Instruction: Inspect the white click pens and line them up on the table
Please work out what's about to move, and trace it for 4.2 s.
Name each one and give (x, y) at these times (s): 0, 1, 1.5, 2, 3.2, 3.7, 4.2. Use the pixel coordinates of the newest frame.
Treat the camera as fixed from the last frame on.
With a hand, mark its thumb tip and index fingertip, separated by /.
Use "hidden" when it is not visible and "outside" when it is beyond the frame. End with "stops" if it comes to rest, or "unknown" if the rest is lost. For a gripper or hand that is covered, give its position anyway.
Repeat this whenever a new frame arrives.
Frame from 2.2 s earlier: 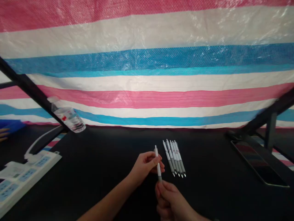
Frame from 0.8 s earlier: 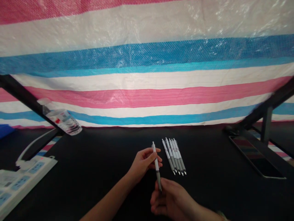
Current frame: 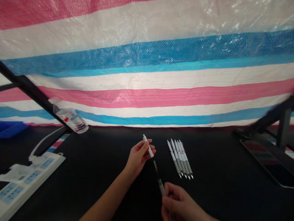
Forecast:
white click pen with grey grip: (155, 165) (161, 167) (163, 168) (162, 170) (163, 172) (161, 170) (160, 156)
left hand: (151, 141)/(151, 141) (162, 153)/(163, 153) (164, 156)/(166, 156) (163, 155)/(165, 155) (166, 156)/(160, 147) (164, 154)/(158, 145) (163, 145)/(159, 137)
right hand: (163, 198)/(165, 199) (166, 182)/(159, 187) (166, 185)/(162, 191) (167, 183)/(159, 191) (173, 211)/(156, 191) (173, 212)/(155, 192) (171, 194)/(167, 197)

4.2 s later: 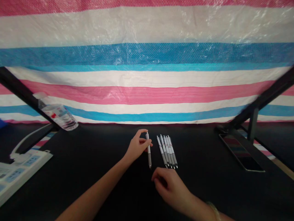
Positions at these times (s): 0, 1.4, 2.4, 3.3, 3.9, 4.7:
white click pen with grey grip: (149, 150) (156, 150) stops
white click pen with grey grip: (162, 151) (151, 160) (153, 163) (153, 164) (150, 167) (155, 168)
left hand: (152, 140)/(149, 133) (149, 147)/(151, 146) (155, 151)/(156, 151) (155, 151)/(156, 151) (146, 141)/(146, 141) (157, 154)/(157, 155)
right hand: (157, 182)/(153, 185) (155, 177)/(153, 187) (157, 174)/(151, 182) (157, 178)/(153, 181) (155, 194)/(157, 192) (157, 181)/(157, 187)

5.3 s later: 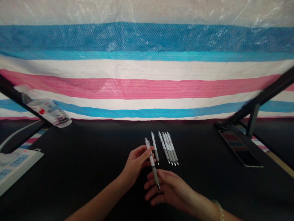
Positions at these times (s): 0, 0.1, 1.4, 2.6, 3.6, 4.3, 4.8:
white click pen with grey grip: (153, 163) (153, 164) (155, 164) (153, 166) (152, 164) (151, 152) (153, 149)
left hand: (154, 149)/(155, 149) (155, 149)/(155, 150) (155, 151)/(157, 150) (157, 153)/(153, 142) (155, 150)/(149, 140) (155, 142)/(151, 131) (152, 149)/(156, 140)
right hand: (158, 172)/(150, 179) (156, 179)/(152, 180) (156, 179)/(155, 186) (163, 197)/(148, 179) (167, 188)/(153, 184) (169, 174)/(157, 167) (165, 173)/(159, 162)

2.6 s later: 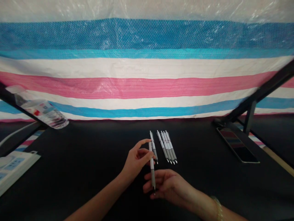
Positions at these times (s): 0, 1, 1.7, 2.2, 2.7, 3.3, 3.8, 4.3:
white click pen with grey grip: (152, 165) (151, 163) (150, 151) (152, 148) stops
white click pen with grey grip: (163, 146) (163, 146) (163, 146) (163, 146) (163, 149) (165, 154) (160, 160) (154, 163)
left hand: (156, 152)/(151, 141) (153, 150)/(148, 139) (153, 141)/(149, 130) (151, 148)/(154, 139) (149, 159)/(153, 154) (147, 157)/(149, 154) (149, 153)/(150, 153) (148, 153)/(146, 158)
right hand: (162, 195)/(147, 179) (166, 187)/(152, 183) (168, 173)/(156, 166) (164, 171)/(157, 161) (162, 170)/(163, 173) (170, 167)/(165, 166) (177, 170)/(178, 174) (165, 177)/(158, 167)

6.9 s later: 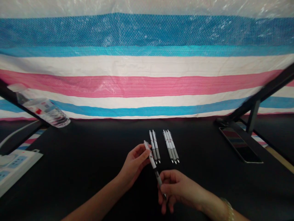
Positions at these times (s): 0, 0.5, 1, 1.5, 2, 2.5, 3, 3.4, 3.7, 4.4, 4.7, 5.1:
white click pen with grey grip: (155, 168) (150, 164) (157, 171) (155, 165) (154, 165) (153, 162) (154, 161) (151, 165) (151, 164) (149, 161) (149, 160) (150, 148)
left hand: (151, 150)/(151, 147) (141, 140)/(141, 138) (156, 157)/(152, 159) (152, 154)/(151, 153) (151, 152)/(150, 152) (151, 151)/(149, 151) (151, 150)/(152, 148) (154, 152)/(151, 140) (153, 150)/(148, 140) (150, 148)/(146, 139) (150, 147)/(145, 139) (152, 137)/(150, 129)
right hand: (159, 190)/(159, 188) (159, 197)/(161, 191) (159, 192)/(162, 186) (160, 177)/(155, 179) (160, 181)/(161, 182) (161, 172)/(157, 182) (161, 173)/(160, 187) (163, 187)/(152, 180) (163, 186)/(153, 177) (162, 186)/(151, 176) (163, 189)/(151, 175) (163, 176)/(157, 173)

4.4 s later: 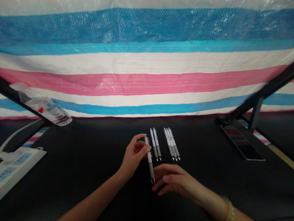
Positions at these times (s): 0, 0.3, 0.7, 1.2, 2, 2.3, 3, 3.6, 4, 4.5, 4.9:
white click pen with grey grip: (150, 158) (150, 157) (151, 145) stops
white click pen with grey grip: (169, 144) (169, 144) (169, 144) (169, 144) (177, 160) (160, 166) (158, 175) (157, 176) (156, 175) (155, 174) (158, 170)
left hand: (151, 145)/(147, 137) (151, 144)/(146, 137) (153, 135)/(150, 127) (151, 153)/(151, 143) (160, 170)/(160, 181) (150, 165)/(150, 179) (145, 169)/(149, 176) (141, 170)/(144, 176) (141, 169)/(144, 178) (140, 167)/(141, 184) (137, 164)/(140, 175)
right hand: (163, 182)/(152, 173) (163, 185)/(152, 171) (164, 172)/(158, 170) (174, 162)/(164, 157) (194, 151)/(198, 157) (173, 165)/(166, 172) (172, 180)/(165, 175) (180, 179)/(178, 192) (177, 176)/(176, 186) (177, 171)/(176, 189) (187, 172)/(184, 174)

